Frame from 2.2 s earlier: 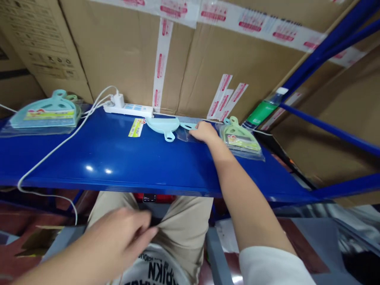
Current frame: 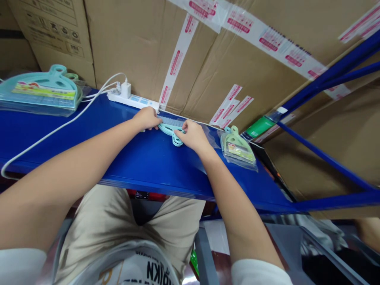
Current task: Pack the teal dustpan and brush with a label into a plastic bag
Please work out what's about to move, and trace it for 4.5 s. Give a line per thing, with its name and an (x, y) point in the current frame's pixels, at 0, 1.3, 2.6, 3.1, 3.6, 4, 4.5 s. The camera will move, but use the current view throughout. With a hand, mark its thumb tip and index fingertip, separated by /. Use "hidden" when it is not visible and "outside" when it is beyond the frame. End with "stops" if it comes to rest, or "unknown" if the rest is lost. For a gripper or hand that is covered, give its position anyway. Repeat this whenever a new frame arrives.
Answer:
teal dustpan: (170, 129) (172, 112) (174, 111) (174, 108) (176, 112) (177, 111) (179, 110)
teal hand brush: (171, 127) (175, 113) (176, 112) (177, 110) (181, 114) (181, 113) (183, 112)
left hand: (159, 125)/(158, 128) (162, 108)/(166, 107) (168, 103)/(169, 108) (164, 107)/(168, 108) (168, 115)/(171, 108) (169, 115)/(171, 106) (171, 115)/(174, 104)
right hand: (175, 132)/(180, 132) (186, 118)/(189, 119) (193, 120)/(194, 114) (195, 126)/(195, 121) (197, 133)/(197, 128) stops

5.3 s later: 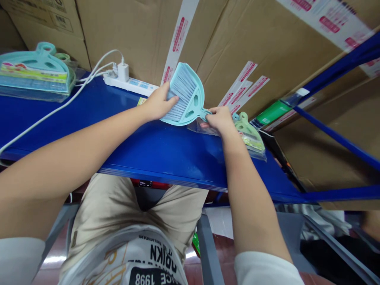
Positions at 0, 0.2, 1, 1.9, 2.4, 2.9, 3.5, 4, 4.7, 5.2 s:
teal dustpan: (184, 96) (186, 96) (171, 81) (170, 93) (177, 89) (180, 88) (180, 88) (178, 83) (180, 87) (183, 87)
teal hand brush: (189, 98) (191, 98) (175, 84) (175, 95) (181, 90) (184, 91) (184, 90) (182, 85) (184, 89) (187, 89)
clear plastic bag: (202, 127) (202, 127) (202, 127) (195, 119) (205, 97) (207, 91) (207, 92) (200, 93) (200, 99) (202, 99)
left hand: (175, 101)/(179, 87) (177, 102)/(181, 88) (170, 87)/(165, 79) (162, 95)/(167, 89) (172, 90)/(172, 87) (174, 91)/(174, 86) (175, 88)/(171, 85) (173, 83)/(166, 79) (173, 87)/(169, 84) (175, 79)/(176, 85)
right hand: (203, 122)/(201, 116) (205, 122)/(202, 114) (206, 109)/(207, 109) (197, 114)/(194, 111) (194, 109)/(188, 103) (195, 105)/(189, 97) (189, 104)/(184, 96) (216, 100)/(208, 98) (204, 98)/(205, 103) (206, 98)/(209, 104)

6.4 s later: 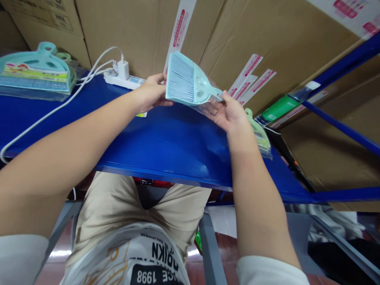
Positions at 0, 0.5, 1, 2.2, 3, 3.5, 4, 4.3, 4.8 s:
teal dustpan: (188, 82) (181, 84) (181, 85) (191, 88) (200, 85) (197, 87) (197, 89) stops
teal hand brush: (192, 83) (185, 86) (185, 86) (195, 90) (203, 87) (201, 88) (200, 90) stops
yellow paper label: (142, 114) (142, 114) (142, 114) (142, 114) (142, 114) (142, 114) (146, 107) (148, 108) (149, 106)
right hand: (217, 82)/(212, 97) (215, 81)/(210, 98) (215, 81)/(208, 96) (220, 87)/(216, 98) (226, 91)/(224, 96) (225, 91)/(223, 95) (223, 91)/(223, 97) (223, 88)/(223, 97) (225, 88)/(222, 97)

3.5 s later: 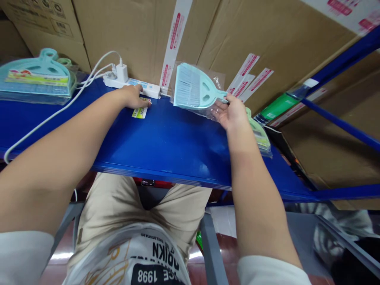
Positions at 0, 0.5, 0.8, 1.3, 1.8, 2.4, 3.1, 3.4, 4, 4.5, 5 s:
teal dustpan: (195, 88) (195, 89) (194, 89) (194, 91) (194, 92) (193, 91) (193, 92) (192, 93) (193, 95) (185, 102) (180, 104)
teal hand brush: (198, 89) (198, 91) (198, 91) (197, 91) (198, 93) (196, 92) (196, 92) (195, 94) (197, 96) (188, 102) (184, 104)
clear plastic bag: (199, 92) (198, 93) (197, 93) (197, 93) (197, 94) (196, 94) (196, 94) (195, 96) (196, 98) (188, 102) (184, 104)
yellow paper label: (140, 111) (142, 109) (143, 109) (145, 108) (142, 109) (140, 112) (139, 117) (135, 116) (139, 109) (155, 95) (158, 100)
left hand: (149, 105)/(139, 90) (148, 117)/(134, 112) (145, 119)/(138, 115) (142, 121)/(139, 119) (132, 110)/(130, 109) (154, 109)/(144, 92) (147, 114)/(139, 107) (144, 116)/(143, 104) (147, 105)/(149, 98) (166, 99)/(167, 86) (164, 94)/(163, 81)
right hand: (223, 91)/(221, 95) (220, 91)/(221, 97) (220, 89)/(220, 97) (222, 88)/(220, 97) (222, 86)/(221, 97) (222, 87)/(220, 98) (221, 89)/(219, 98) (222, 87)/(220, 98) (220, 93)/(220, 100) (211, 92)/(212, 101) (207, 91)/(207, 101)

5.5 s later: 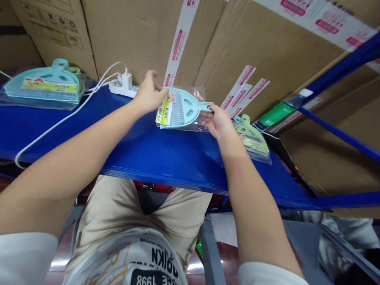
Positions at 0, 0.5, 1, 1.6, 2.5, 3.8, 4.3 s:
yellow paper label: (165, 109) (169, 103) (175, 104) (178, 107) (174, 105) (174, 111) (173, 110)
left hand: (167, 94)/(158, 73) (165, 100)/(162, 71) (170, 101)/(164, 71) (171, 105)/(172, 75) (174, 98)/(168, 71) (174, 108)/(174, 74) (169, 107)/(170, 74)

